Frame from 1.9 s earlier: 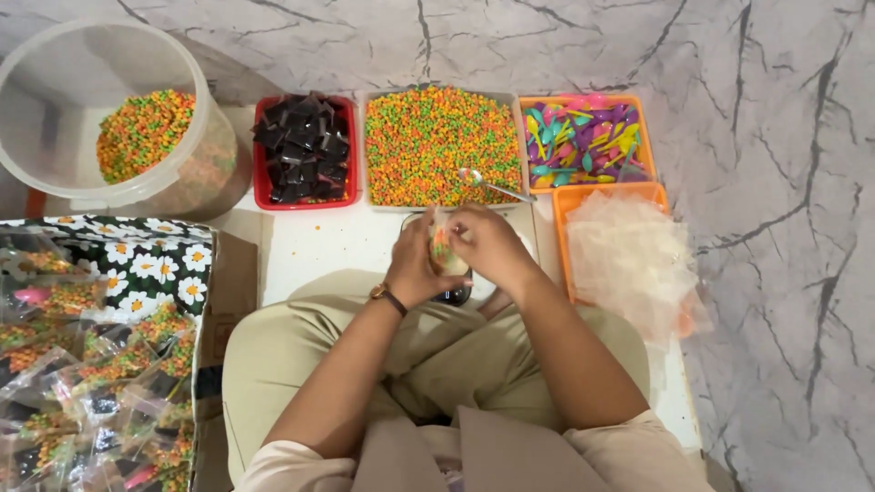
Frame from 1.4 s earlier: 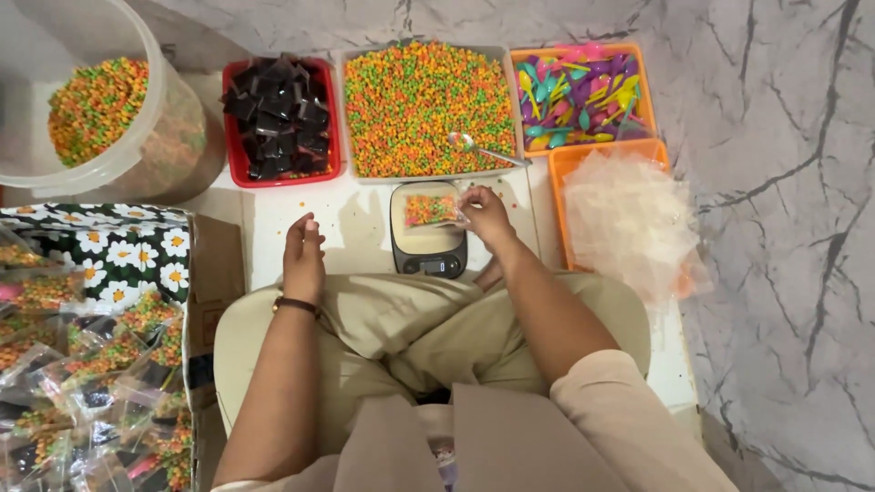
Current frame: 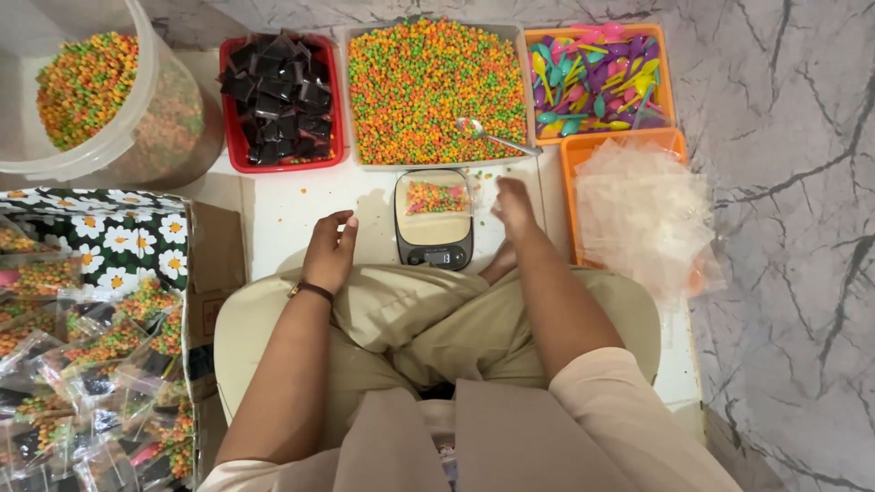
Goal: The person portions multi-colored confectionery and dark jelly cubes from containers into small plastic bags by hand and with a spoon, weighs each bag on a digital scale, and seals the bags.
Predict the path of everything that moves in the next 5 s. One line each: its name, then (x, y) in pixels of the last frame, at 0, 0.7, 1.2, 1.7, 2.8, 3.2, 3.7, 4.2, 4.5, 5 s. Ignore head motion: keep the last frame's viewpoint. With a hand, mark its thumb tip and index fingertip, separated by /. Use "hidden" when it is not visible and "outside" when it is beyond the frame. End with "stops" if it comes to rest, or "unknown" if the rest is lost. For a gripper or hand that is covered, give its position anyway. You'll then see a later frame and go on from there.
clear bag of candy with pink spoon: (437, 198) (442, 193) (424, 130) (417, 134) (439, 195) (435, 205) (442, 200) (442, 200) (442, 200) (433, 190)
left hand: (352, 217)/(350, 216) (455, 221)/(430, 161) (438, 140)/(420, 116) (434, 145)/(401, 130) (460, 201)/(428, 145) (451, 219)/(405, 164) (347, 214)/(337, 209) (355, 215)/(351, 210) (353, 213)/(350, 210) (376, 228)/(359, 201)
right hand: (500, 175)/(508, 177) (453, 190)/(450, 183) (499, 134)/(488, 135) (497, 135)/(485, 135) (452, 196)/(450, 191) (462, 198)/(458, 188) (485, 190)/(496, 178) (512, 170)/(532, 167) (492, 181)/(505, 177) (464, 188)/(464, 181)

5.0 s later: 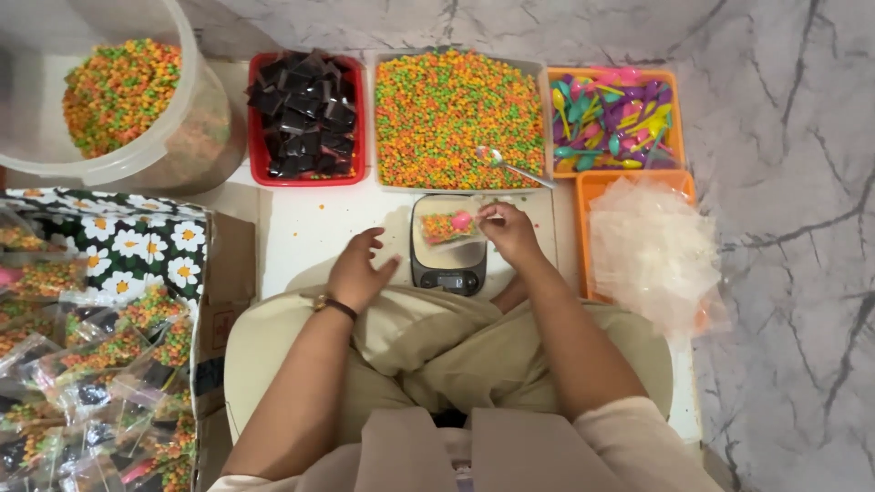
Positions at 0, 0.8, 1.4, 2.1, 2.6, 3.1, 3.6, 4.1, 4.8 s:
clear bag of candy with pink spoon: (448, 225) (368, 234) (350, 226) (362, 232) (405, 293) (442, 368) (479, 395) (509, 431) (506, 441)
dark jelly packet: hidden hidden (339, 133) (378, 173) (399, 317) (442, 386) (485, 418) (529, 442) (527, 451)
left hand: (395, 262)/(379, 233) (401, 237)/(363, 199) (376, 224)/(346, 198) (394, 235)/(354, 202) (441, 314)/(410, 273) (480, 382)/(450, 338) (518, 417)/(474, 377) (506, 421)/(504, 408) (509, 437)/(509, 422)
right hand: (480, 226)/(480, 219) (370, 173)/(364, 172) (326, 141)/(345, 128) (390, 183)/(384, 174) (429, 328)/(426, 338) (472, 424)/(449, 402) (500, 418)/(502, 411) (533, 447)/(544, 440) (526, 439)/(534, 432)

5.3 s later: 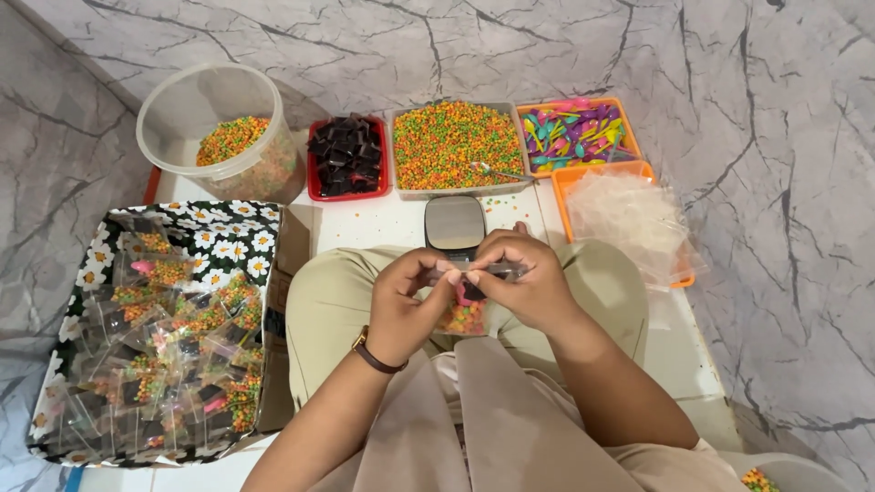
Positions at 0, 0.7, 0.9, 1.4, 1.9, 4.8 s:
clear bag of candy with pink spoon: (465, 303) (460, 294) (457, 293) (434, 317) (412, 307) (116, 273)
left hand: (459, 275)/(453, 270) (461, 280)/(456, 272) (454, 274)/(449, 270) (454, 282)/(448, 278) (448, 305)/(441, 287) (209, 287)/(170, 279)
right hand: (466, 279)/(476, 273) (466, 280)/(473, 278) (462, 279)/(465, 273) (508, 274)/(506, 253) (495, 313)/(491, 292) (529, 241)/(527, 249)

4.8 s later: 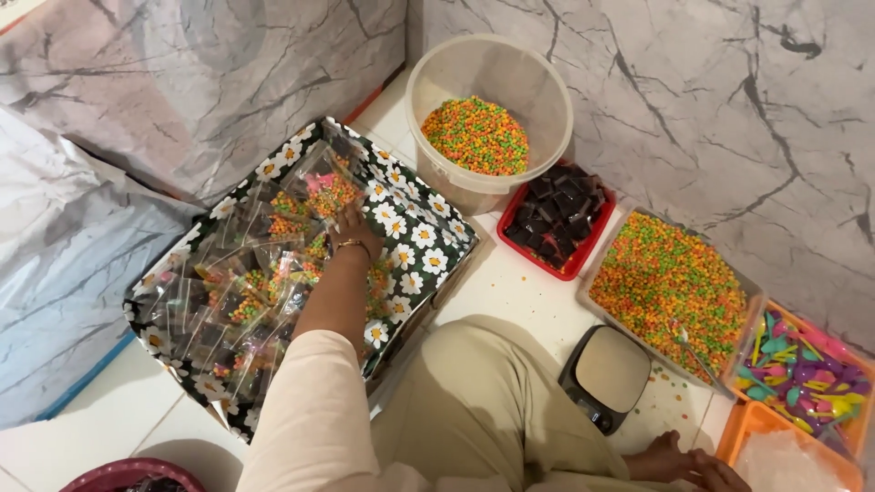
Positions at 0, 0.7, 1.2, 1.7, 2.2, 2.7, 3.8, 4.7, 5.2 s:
clear bag of candy with pink spoon: (330, 189) (343, 220) hidden hidden hidden hidden hidden hidden hidden
small clear plastic bag: hidden hidden hidden outside outside outside outside outside (575, 393)
left hand: (379, 240)/(355, 207) (534, 358)/(544, 355) (514, 335)/(516, 325) (519, 337)/(521, 329) (518, 343)/(524, 332) outside outside outside/(700, 478) (596, 380)/(591, 356)
right hand: (701, 455)/(688, 455) outside outside outside outside outside outside outside (739, 411)/(737, 412)

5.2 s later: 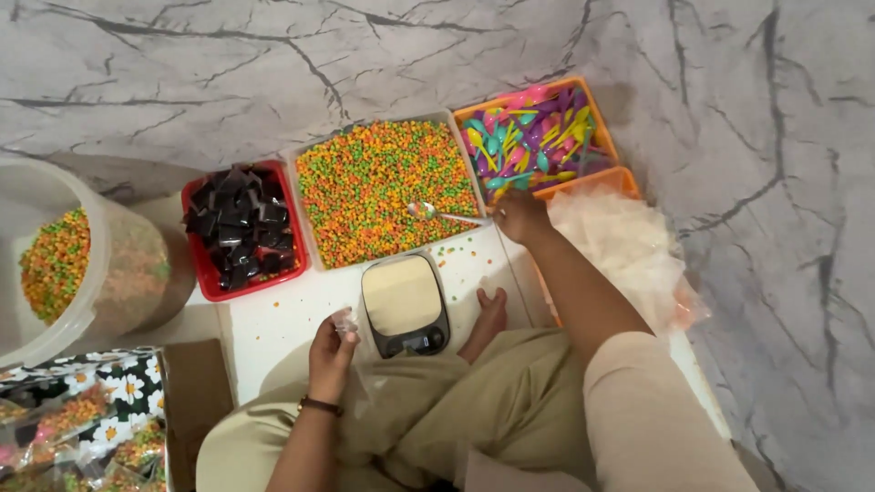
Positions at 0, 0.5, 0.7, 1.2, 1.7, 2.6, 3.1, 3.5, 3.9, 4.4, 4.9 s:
small clear plastic bag: (354, 355) (333, 348) (328, 351) (339, 333) (349, 339) (361, 335) (354, 325) (343, 231) (385, 224) (371, 230) (370, 239)
small teal plastic spoon: hidden hidden hidden (354, 316) (348, 338) (359, 337) (362, 341) (346, 229) (377, 223) (370, 229) (371, 238)
metal spoon: (446, 215) (446, 215) (446, 215) (446, 215) (443, 223) (443, 222) (471, 221) (461, 218) (444, 200) (444, 196) (441, 237)
left hand: (353, 333)/(345, 311) (314, 331)/(322, 308) (306, 341)/(306, 306) (363, 346)/(318, 315) (368, 350)/(327, 313) (379, 353)/(333, 308) (376, 350)/(329, 303) (372, 250)/(325, 213) (398, 243)/(375, 202) (394, 241)/(356, 212) (394, 249)/(355, 225)
right hand: (493, 212)/(499, 210) (502, 198)/(500, 197) (507, 177)/(510, 160) (376, 308)/(367, 295) (453, 251)/(453, 225) (454, 227)/(450, 217) (499, 209)/(488, 213) (504, 208)/(501, 206) (497, 188)/(484, 188) (486, 194)/(470, 193) (471, 219)/(458, 225)

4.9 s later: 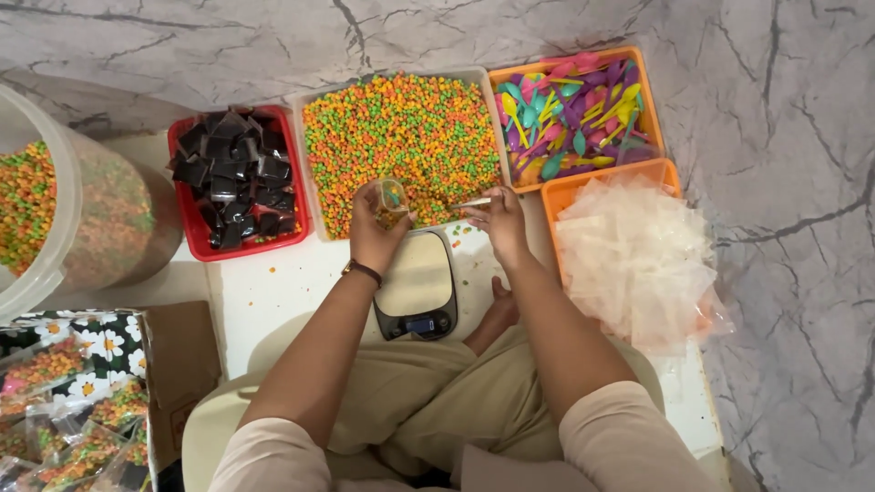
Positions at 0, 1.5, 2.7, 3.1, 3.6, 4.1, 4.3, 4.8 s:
small clear plastic bag: (390, 202) (396, 194) (411, 188) (402, 192) (382, 199) (401, 191) (401, 186) (389, 192)
metal spoon: (462, 204) (496, 187) (451, 173) (473, 167) (455, 201) (446, 170) (439, 168) (480, 186)
left hand: (416, 216)/(374, 184) (419, 204)/(376, 179) (437, 199)/(392, 174) (422, 201)/(384, 179) (406, 202)/(362, 185) (426, 199)/(378, 173) (429, 195)/(382, 169) (412, 199)/(369, 176)
right hand: (500, 190)/(484, 194) (517, 173)/(505, 178) (487, 179)/(472, 174) (509, 176)/(500, 165) (493, 197)/(480, 194) (505, 172)/(490, 171) (486, 179)/(470, 174) (510, 175)/(497, 179)

